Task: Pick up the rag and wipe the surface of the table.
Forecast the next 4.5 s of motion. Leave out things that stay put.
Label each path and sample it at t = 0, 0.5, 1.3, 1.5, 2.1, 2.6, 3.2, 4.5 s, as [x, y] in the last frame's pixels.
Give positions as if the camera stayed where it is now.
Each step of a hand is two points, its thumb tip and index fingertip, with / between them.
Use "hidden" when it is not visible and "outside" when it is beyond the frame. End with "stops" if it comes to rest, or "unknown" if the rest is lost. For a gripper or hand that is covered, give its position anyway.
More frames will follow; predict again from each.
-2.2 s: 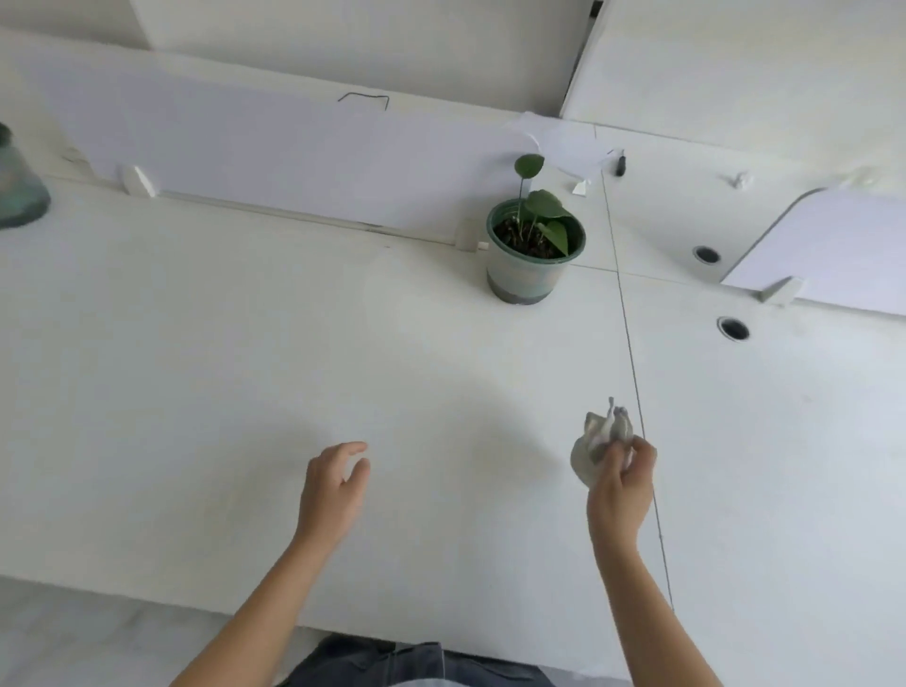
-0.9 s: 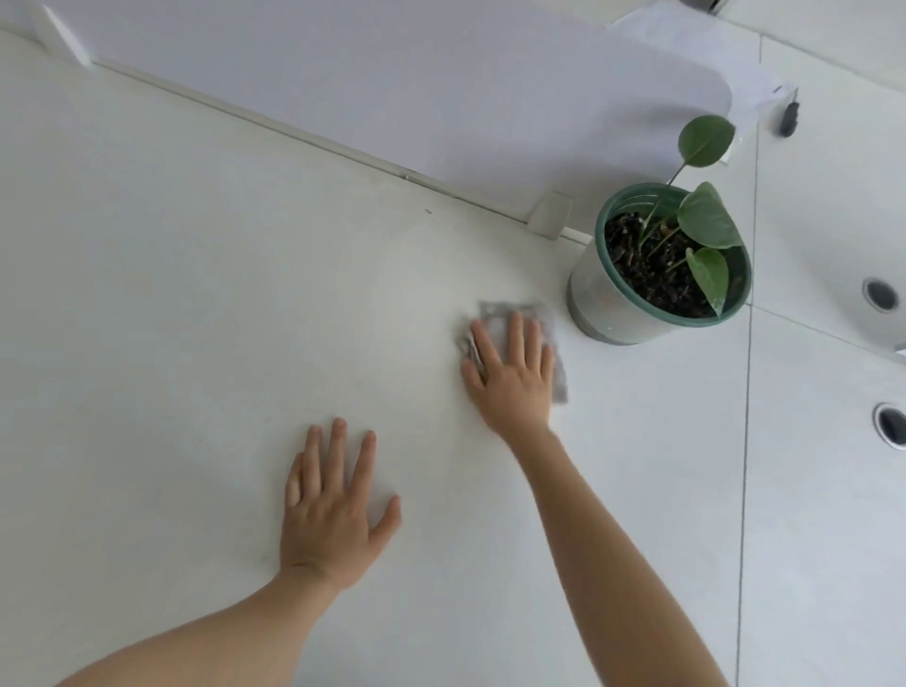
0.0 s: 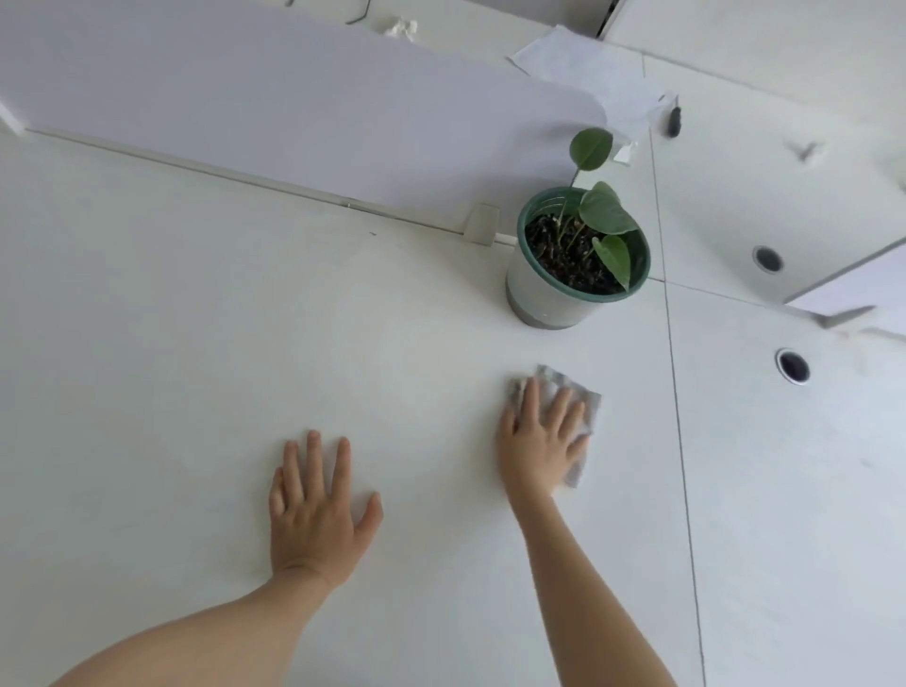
gray cleaning rag: [556, 414] [497, 527] outside outside outside outside outside outside
left hand: [367, 495]/[335, 448] [372, 494]/[342, 449] outside outside outside outside outside outside
right hand: [512, 405]/[528, 381] [514, 545]/[492, 516] outside outside outside outside outside outside

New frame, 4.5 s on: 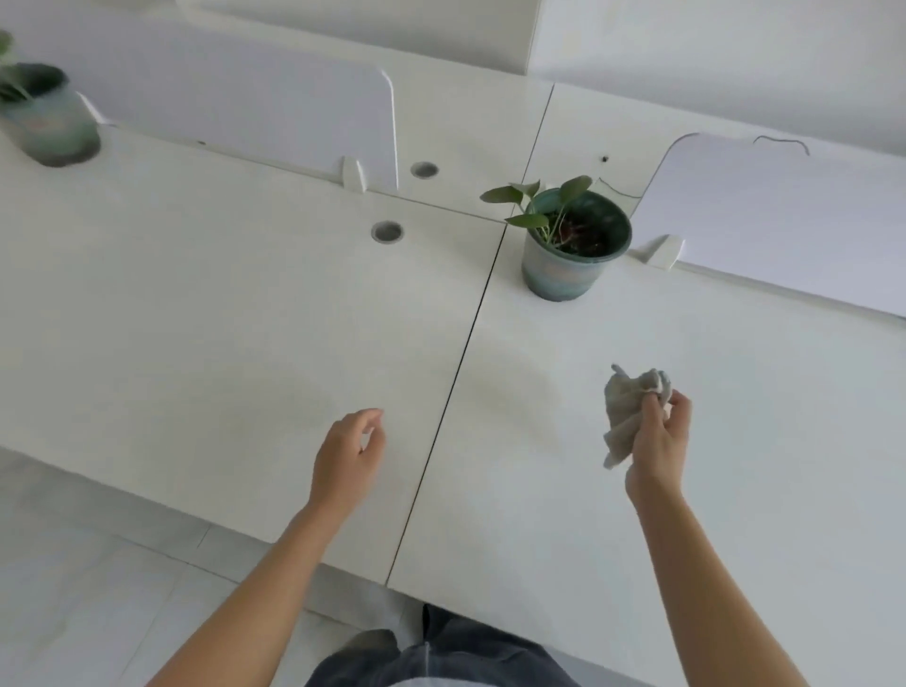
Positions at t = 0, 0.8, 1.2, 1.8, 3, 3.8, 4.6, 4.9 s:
gray cleaning rag: [631, 411] [517, 350] [483, 283] [645, 354] [485, 514] outside outside outside
left hand: [377, 428]/[382, 414] [395, 372]/[381, 362] [393, 373]/[380, 363] [395, 372]/[382, 363] [305, 491]/[318, 478] outside outside outside
right hand: [650, 396]/[645, 390] [476, 363]/[487, 362] [456, 303]/[460, 282] [608, 361]/[625, 348] [498, 518]/[504, 525] outside/[429, 677] outside outside

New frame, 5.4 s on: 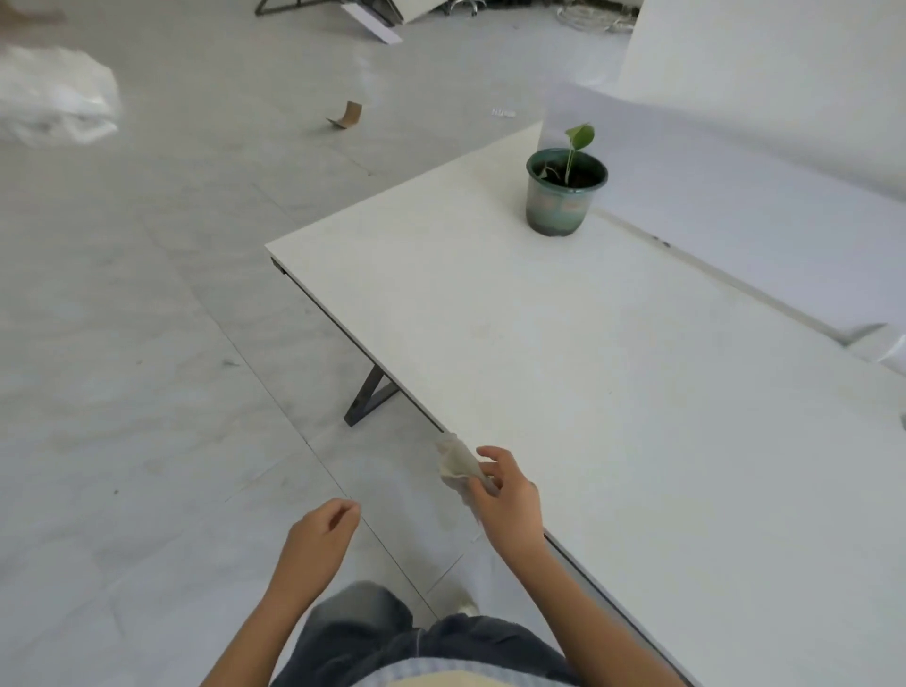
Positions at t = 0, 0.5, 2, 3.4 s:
gray cleaning rag: [462, 466] [537, 331] [507, 232] [419, 263]
left hand: [358, 509]/[369, 518] [361, 347]/[362, 362] [423, 269]/[418, 252] [415, 230]/[410, 227]
right hand: [469, 476]/[474, 450] [542, 342]/[554, 330] [487, 237]/[491, 241] [400, 284]/[394, 271]

